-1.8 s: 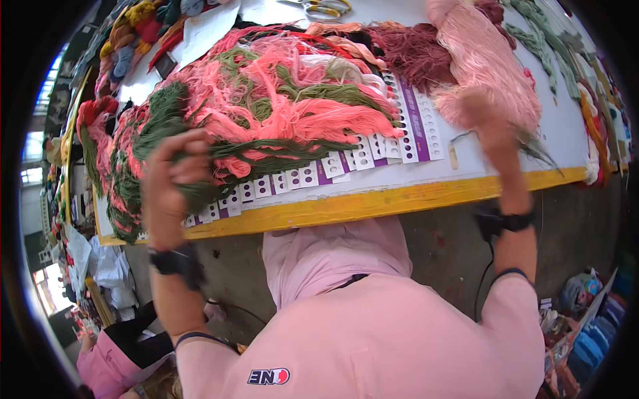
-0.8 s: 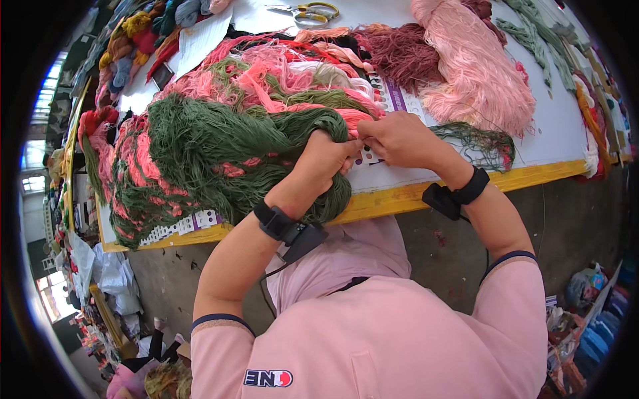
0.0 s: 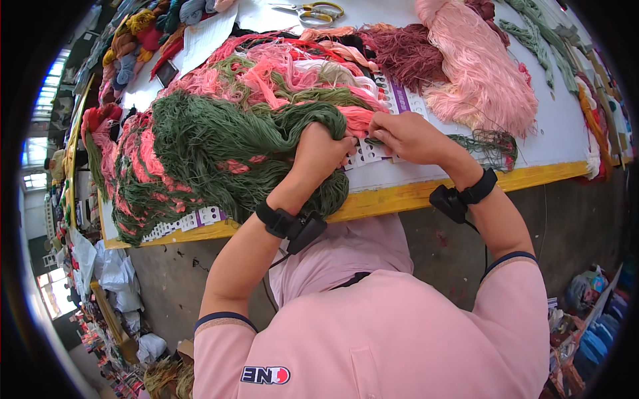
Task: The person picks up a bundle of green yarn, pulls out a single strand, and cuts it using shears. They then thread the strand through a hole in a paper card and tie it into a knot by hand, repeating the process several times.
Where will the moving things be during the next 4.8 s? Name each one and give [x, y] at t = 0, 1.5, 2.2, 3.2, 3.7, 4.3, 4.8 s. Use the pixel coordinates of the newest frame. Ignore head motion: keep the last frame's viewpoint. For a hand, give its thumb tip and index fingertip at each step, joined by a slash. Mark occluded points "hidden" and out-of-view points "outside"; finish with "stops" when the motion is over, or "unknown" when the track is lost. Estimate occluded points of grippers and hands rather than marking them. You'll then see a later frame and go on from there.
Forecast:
dark green yarn bundle: [240, 150] [181, 155] [232, 137] stops
left hand: [352, 140]/[351, 144] [159, 96]/[164, 102] [303, 139]/[324, 135] [293, 140]/[312, 136] [303, 152]/[317, 149] [317, 150]/[325, 136] [320, 159]/[323, 136]
right hand: [377, 134]/[377, 133] [381, 140]/[382, 147] [335, 150]/[336, 158] [340, 147]/[340, 156] [332, 166]/[338, 168] [329, 164]/[331, 165] [333, 163]/[335, 164]

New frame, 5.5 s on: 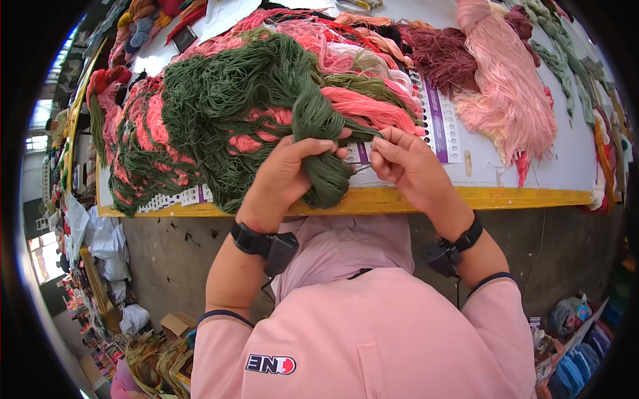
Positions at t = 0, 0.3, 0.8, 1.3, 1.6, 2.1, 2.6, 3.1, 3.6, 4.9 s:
left hand: [332, 143]/[342, 125] [297, 135]/[314, 132] [363, 151]/[360, 131] [363, 152]/[357, 130] [360, 153]/[358, 135] [358, 157]/[354, 125] [357, 156]/[349, 120] [356, 157]/[348, 120] unknown
right hand: [374, 143]/[372, 148] [389, 153]/[387, 161] [383, 153]/[375, 164] [391, 147]/[382, 157] [392, 146]/[383, 155] [395, 148]/[386, 149] [396, 145]/[388, 149] [398, 146]/[391, 148] [396, 148]/[389, 152] [389, 149]/[383, 153]

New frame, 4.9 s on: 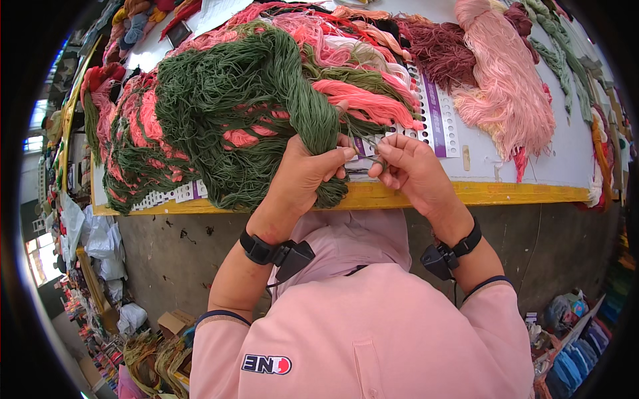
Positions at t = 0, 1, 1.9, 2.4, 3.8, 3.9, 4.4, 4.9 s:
dark green yarn bundle: [247, 105] [248, 105] [248, 105] [228, 116] [276, 92] stops
white and purple punched paper card: [434, 114] [434, 114] [434, 114] [434, 114] [435, 99] stops
left hand: [353, 155]/[345, 112] [355, 152]/[346, 116] [339, 135]/[350, 122] [180, 99]/[203, 74] [390, 132]/[385, 135] [394, 132]/[393, 135] [392, 130]/[391, 129] [381, 116]/[381, 120]
right hand: [387, 143]/[380, 147] [378, 148]/[374, 157] [358, 150]/[354, 150] [444, 150]/[437, 152] [421, 121]/[421, 126] [417, 124]/[419, 129] [406, 125]/[409, 121] [408, 136]/[413, 130]

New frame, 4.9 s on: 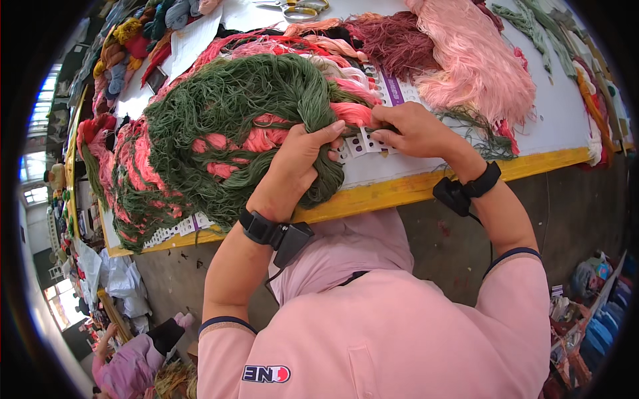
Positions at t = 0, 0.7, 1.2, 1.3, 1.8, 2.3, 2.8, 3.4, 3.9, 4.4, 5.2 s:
dark green yarn bundle: [244, 122] [241, 122] [227, 128] [219, 132] [172, 143] [170, 149] [212, 164] [218, 160] [222, 157] [222, 158] [193, 155]
white and purple punched paper card: [395, 96] [393, 95] [393, 97] [394, 95] [392, 113] [369, 110] [377, 107] [380, 114] stops
left hand: [342, 124]/[344, 128] [339, 138]/[336, 143] [293, 100]/[295, 101] [205, 82]/[212, 81] [214, 131]/[203, 132] [218, 136]/[209, 137] [304, 201]/[308, 186] [317, 166]/[310, 161] [323, 169]/[315, 166] [324, 171]/[317, 163] [210, 150]/[208, 155]
right hand: [376, 136]/[380, 130] [377, 128]/[383, 133] [379, 125]/[382, 133] [379, 125]/[383, 134] [357, 114]/[342, 90] [352, 182]/[327, 157] [370, 169]/[353, 160] [343, 160]/[340, 155] [339, 163]/[339, 155] [344, 165]/[343, 159] [340, 177]/[341, 161]

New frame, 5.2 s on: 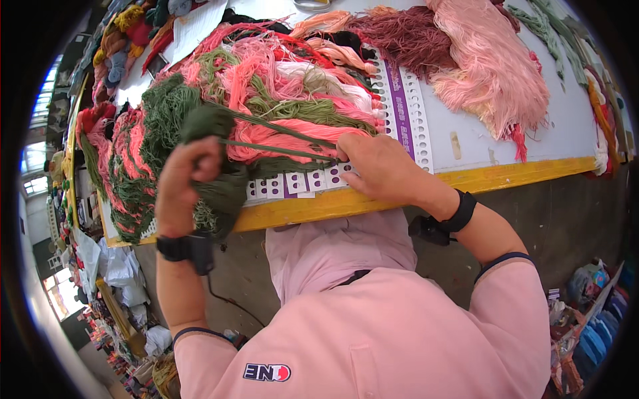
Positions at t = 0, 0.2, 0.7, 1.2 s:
dark green yarn bundle: [195, 145] [159, 156] [228, 117] [228, 121]
left hand: [213, 140]/[211, 146] [101, 112]/[105, 109] [312, 106]/[339, 101] [309, 122]/[340, 119]
right hand: [350, 173]/[351, 156] [355, 149]/[356, 142] [347, 132]/[345, 130] [344, 144]/[343, 148]

